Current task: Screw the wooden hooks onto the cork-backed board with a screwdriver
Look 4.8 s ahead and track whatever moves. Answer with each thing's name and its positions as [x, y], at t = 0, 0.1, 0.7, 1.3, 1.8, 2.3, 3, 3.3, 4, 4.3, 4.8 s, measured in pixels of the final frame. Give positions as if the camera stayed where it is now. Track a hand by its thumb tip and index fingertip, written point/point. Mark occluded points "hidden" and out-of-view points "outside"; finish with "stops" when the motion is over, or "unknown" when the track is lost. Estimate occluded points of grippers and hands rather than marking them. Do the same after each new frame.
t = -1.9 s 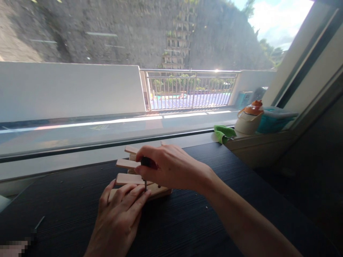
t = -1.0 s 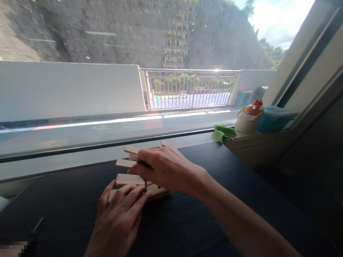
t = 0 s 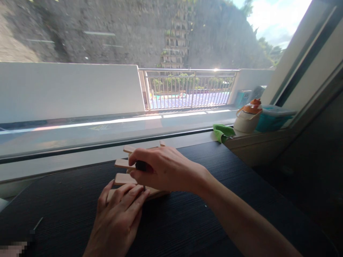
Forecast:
right hand: [131, 173]/[132, 169] [131, 173]/[131, 170] [133, 174]/[130, 168] [133, 170]/[131, 167] [134, 167]/[136, 164] [129, 166]/[142, 164] [133, 166]/[139, 164] [132, 167]/[134, 165] [130, 165]/[141, 165] [130, 171]/[134, 167] [131, 163]/[141, 162]

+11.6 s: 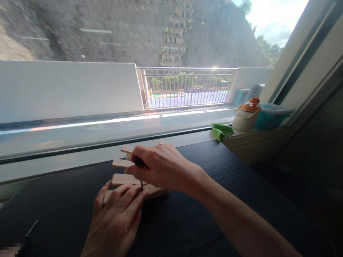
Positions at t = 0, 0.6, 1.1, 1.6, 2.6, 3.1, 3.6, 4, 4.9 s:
right hand: [129, 168]/[135, 164] [125, 168]/[137, 161] [132, 159]/[139, 159] [128, 168]/[129, 164] [127, 172]/[138, 166] [123, 169]/[135, 163] [129, 169]/[136, 168] [128, 170]/[134, 165] [128, 173]/[129, 172]

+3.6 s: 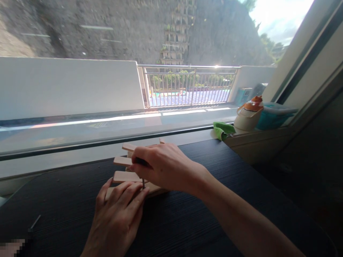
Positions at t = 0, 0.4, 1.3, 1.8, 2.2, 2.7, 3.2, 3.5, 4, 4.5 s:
right hand: [131, 166]/[137, 166] [129, 168]/[135, 163] [130, 170]/[130, 169] [125, 171]/[133, 164] [126, 169]/[135, 169] [129, 172]/[130, 170] [128, 162]/[139, 160] [130, 164]/[136, 166] [131, 159]/[141, 162] [129, 162]/[140, 162]

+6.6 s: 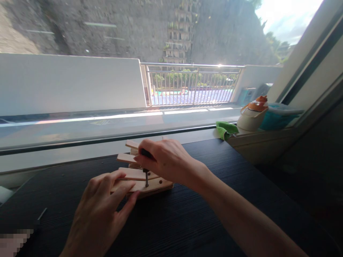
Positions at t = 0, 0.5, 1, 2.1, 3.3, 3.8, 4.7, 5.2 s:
left hand: [133, 192]/[135, 184] [134, 192]/[135, 183] [132, 191]/[134, 185] [130, 190]/[129, 180] stops
right hand: [132, 158]/[143, 158] [139, 161]/[140, 161] [132, 159]/[142, 158] [137, 161]/[142, 159] [132, 162]/[139, 159] [136, 156]/[146, 155] [140, 152]/[141, 151] [138, 154]/[146, 155]

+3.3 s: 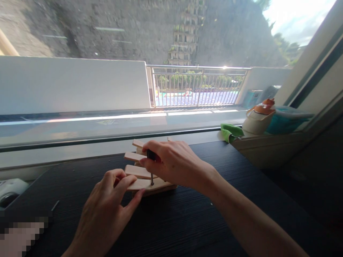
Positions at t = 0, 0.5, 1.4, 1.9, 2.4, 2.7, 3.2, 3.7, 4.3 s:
right hand: [140, 160]/[146, 158] [144, 154]/[153, 154] [147, 151]/[148, 150] [146, 152]/[153, 154] [144, 159]/[147, 158] [141, 159]/[150, 156] [142, 159]/[150, 158] [144, 162]/[146, 163] [148, 161]/[146, 157]

